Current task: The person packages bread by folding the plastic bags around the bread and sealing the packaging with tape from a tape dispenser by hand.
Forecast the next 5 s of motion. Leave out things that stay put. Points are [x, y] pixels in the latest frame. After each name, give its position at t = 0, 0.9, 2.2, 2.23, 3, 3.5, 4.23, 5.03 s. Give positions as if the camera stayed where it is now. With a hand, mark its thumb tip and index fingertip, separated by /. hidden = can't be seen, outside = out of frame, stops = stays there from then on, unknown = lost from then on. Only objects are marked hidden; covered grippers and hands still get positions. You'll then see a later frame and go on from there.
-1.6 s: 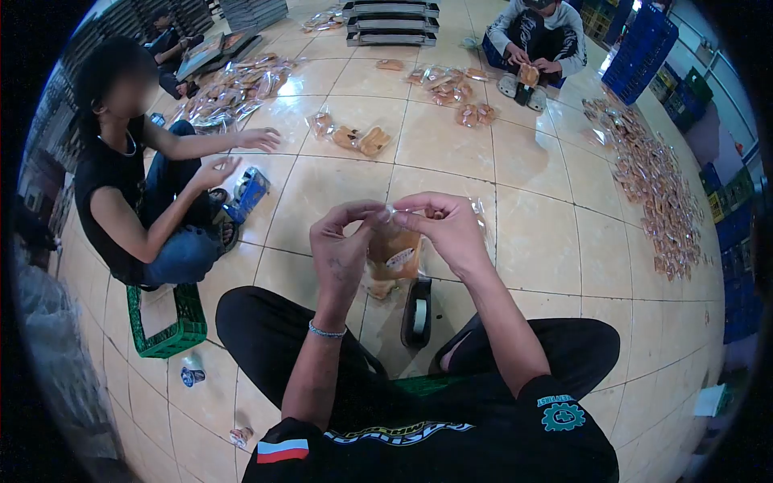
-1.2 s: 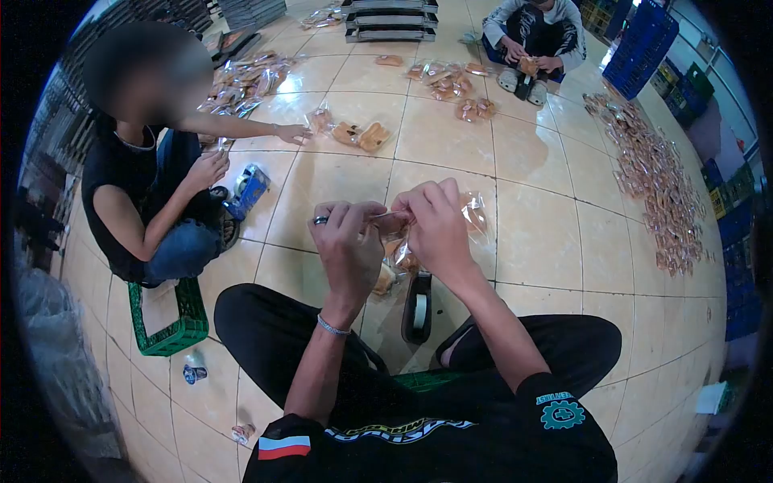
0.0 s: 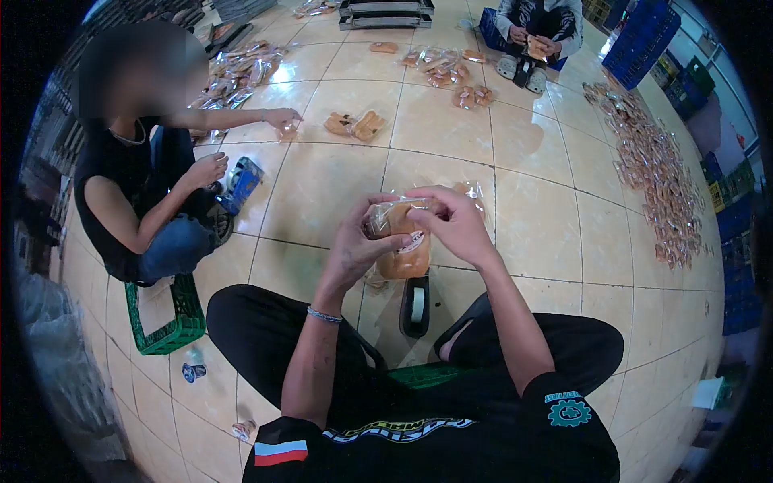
bread bun in clear plastic bag: [402, 239] [374, 209] [398, 242] [407, 244] hidden hidden hidden hidden
bread bun in clear plastic bag: [376, 277] [376, 277] [376, 277] [376, 277] [345, 268] [365, 221] [430, 239] [399, 218]
left hand: [410, 234]/[398, 201] [386, 199]/[367, 173] [398, 231]/[398, 171] [396, 225]/[391, 164] [250, 184]/[253, 173] [396, 228]/[403, 181] [380, 193]/[358, 167] [391, 192]/[365, 165]
right hand: [410, 218]/[408, 201] [419, 255]/[419, 255] [422, 231]/[428, 231] [442, 219]/[443, 221] [363, 270]/[367, 265] [420, 215]/[415, 181] [458, 224]/[460, 226] [407, 197]/[425, 165]

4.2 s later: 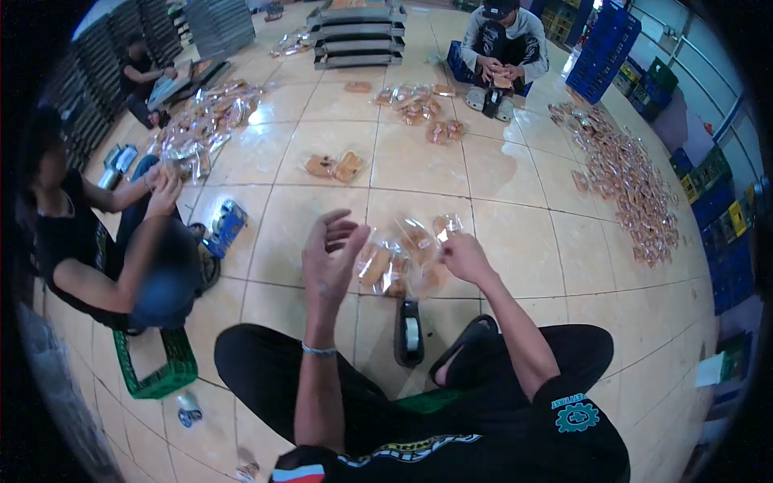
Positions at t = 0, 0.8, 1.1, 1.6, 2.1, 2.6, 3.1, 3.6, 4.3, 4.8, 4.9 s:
bread bun in clear plastic bag: [423, 273] [401, 255] [397, 252] [412, 272] [397, 286] [401, 292] [398, 285] [389, 268] [390, 279] [360, 244] [347, 240]
left hand: [378, 234]/[354, 210] [389, 232]/[361, 208] [386, 234]/[345, 196] [398, 245]/[392, 225] [380, 243]/[381, 233] [386, 253]/[380, 248] [382, 250]/[376, 246] [378, 256]/[374, 246] [368, 246]/[369, 252] [374, 243]/[352, 215] [362, 234]/[337, 210]
right hand: [445, 256]/[447, 258] [403, 237]/[415, 205] [405, 234]/[426, 192] [418, 234]/[413, 217] [410, 244]/[396, 234] [409, 237]/[408, 230] [400, 248]/[402, 242] [406, 250]/[405, 236] [394, 257]/[392, 245] [419, 279]/[422, 279] [415, 307]/[420, 309]

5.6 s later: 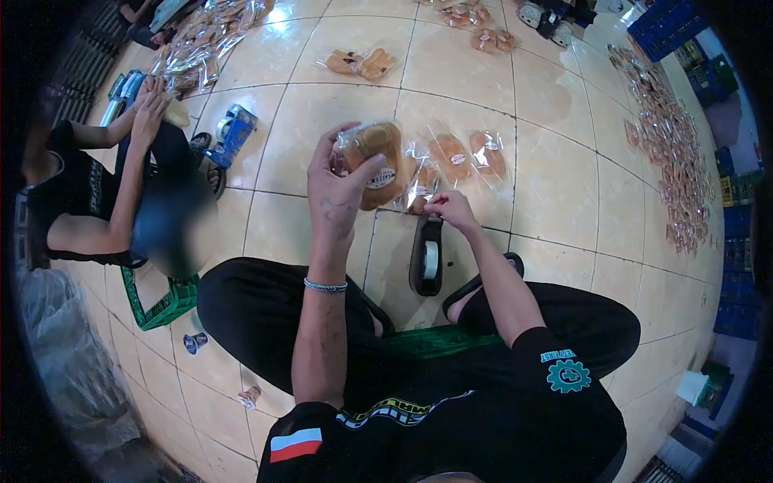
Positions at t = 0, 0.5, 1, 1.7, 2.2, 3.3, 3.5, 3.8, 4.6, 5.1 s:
bread bun in clear plastic bag: [372, 164] [408, 189] [425, 176] hidden hidden hidden hidden hidden hidden hidden
bread bun in clear plastic bag: [422, 190] [422, 190] [422, 190] [422, 191] [423, 167] [434, 191] [430, 189] [412, 172] [438, 214] [433, 199]
left hand: [383, 155]/[359, 122] [418, 184]/[410, 142] [429, 197]/[440, 151] [355, 136]/[345, 121] [421, 167]/[411, 135] [450, 188]/[433, 130] [438, 175]/[423, 125] [408, 149]/[383, 106] [437, 180]/[446, 149] [417, 161]/[420, 130]
right hand: [427, 202]/[428, 202] [425, 158]/[428, 130] [453, 167]/[452, 152] [410, 186]/[422, 187] [438, 157]/[441, 128] [487, 137]/[496, 127] [484, 127]/[501, 93] [432, 149]/[455, 106] [507, 158]/[505, 130] [516, 97]/[513, 80]

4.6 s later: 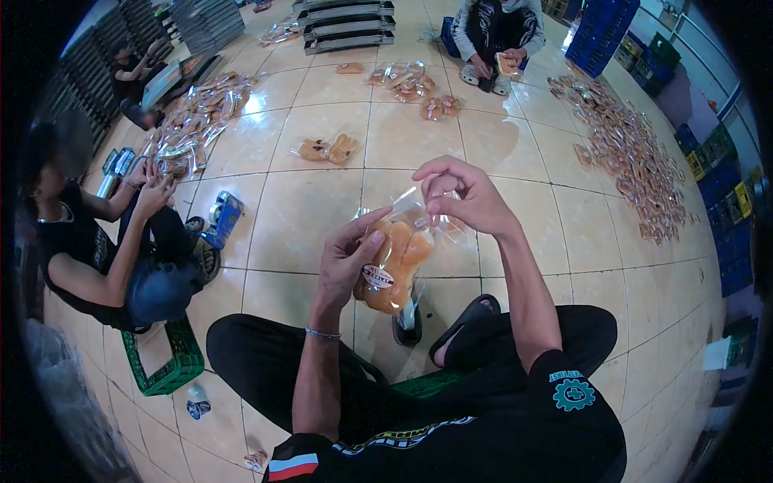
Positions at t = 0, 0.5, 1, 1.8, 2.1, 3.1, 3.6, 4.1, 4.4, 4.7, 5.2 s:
bread bun in clear plastic bag: [395, 262] [390, 253] [379, 244] [380, 255] [375, 256] [387, 252] [383, 261] [380, 251] [386, 270] [381, 258] [347, 249]
left hand: [381, 230]/[387, 207] [366, 219]/[367, 197] [361, 221]/[357, 200] [358, 220]/[359, 208] [354, 219]/[355, 207] [368, 229]/[366, 220] [365, 234]/[361, 231] [361, 245]/[355, 242] [362, 237]/[366, 233] [360, 233]/[356, 223] [356, 237]/[336, 218]
right hand: [425, 202]/[421, 182] [429, 156]/[429, 143] [388, 203]/[390, 180] [387, 213]/[375, 203] [378, 216]/[370, 203] [389, 218]/[385, 211] [384, 232]/[381, 223] [391, 228]/[397, 221] [382, 225]/[386, 226] [381, 252]/[373, 223] [405, 288]/[411, 295]

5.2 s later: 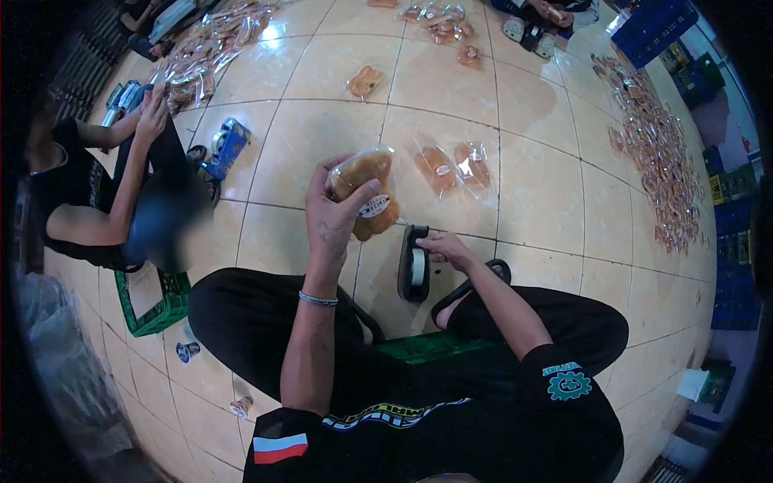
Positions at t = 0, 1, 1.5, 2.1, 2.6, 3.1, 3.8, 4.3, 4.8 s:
bread bun in clear plastic bag: [366, 193] [377, 204] [394, 187] hidden hidden hidden hidden hidden hidden
bread bun in clear plastic bag: hidden [376, 157] [376, 157] [372, 184] [339, 173] [412, 192] [378, 196] [375, 191] [379, 213]
left hand: [379, 180]/[357, 154] [392, 200]/[384, 169] [386, 201]/[385, 157] [289, 141]/[291, 134] [342, 165]/[320, 147] [367, 174]/[324, 119] [402, 189]/[365, 128] [368, 162]/[345, 126] [354, 165]/[359, 156]
right hand: [418, 240]/[423, 248] [397, 174]/[394, 158] [409, 179]/[406, 163] [379, 181]/[400, 183] [356, 193]/[356, 144] [409, 167]/[416, 163] [412, 132]/[420, 105] [380, 158]/[393, 119] [395, 158]/[386, 150]

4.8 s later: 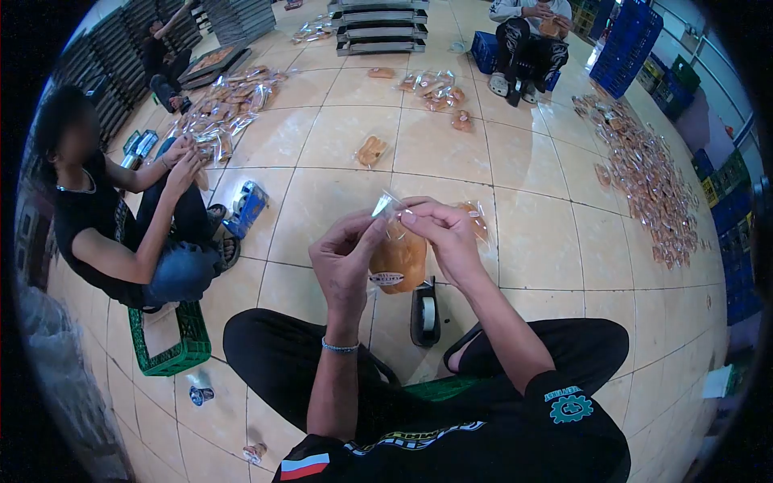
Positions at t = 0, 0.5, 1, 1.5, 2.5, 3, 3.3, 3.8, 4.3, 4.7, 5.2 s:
bread bun in clear plastic bag: [397, 255] [399, 265] [401, 269] [409, 249] [390, 247] [379, 247] [379, 253] [404, 244] [530, 188] hidden hidden
bread bun in clear plastic bag: [473, 221] [473, 221] [473, 221] [473, 221] [473, 221] [473, 221] [473, 221] [473, 221] [473, 221] [473, 221] [419, 256]
left hand: [376, 219]/[380, 212] [373, 222]/[362, 215] [379, 224]/[376, 226] [388, 236]/[381, 228] [402, 251]/[384, 221] [386, 242]/[369, 217] [384, 248]/[370, 222] [402, 255]/[403, 229] [408, 249]/[393, 199] [409, 249]/[402, 214] [423, 244]/[408, 214]
right hand: [407, 214]/[399, 208] [399, 211]/[399, 202] [396, 226]/[398, 221] [417, 229]/[415, 222] [434, 263]/[439, 263] [425, 270]/[424, 269] [416, 226]/[416, 221] [418, 230]/[413, 230] [531, 205]/[519, 204] [479, 229]/[478, 239] [444, 218]/[445, 210]

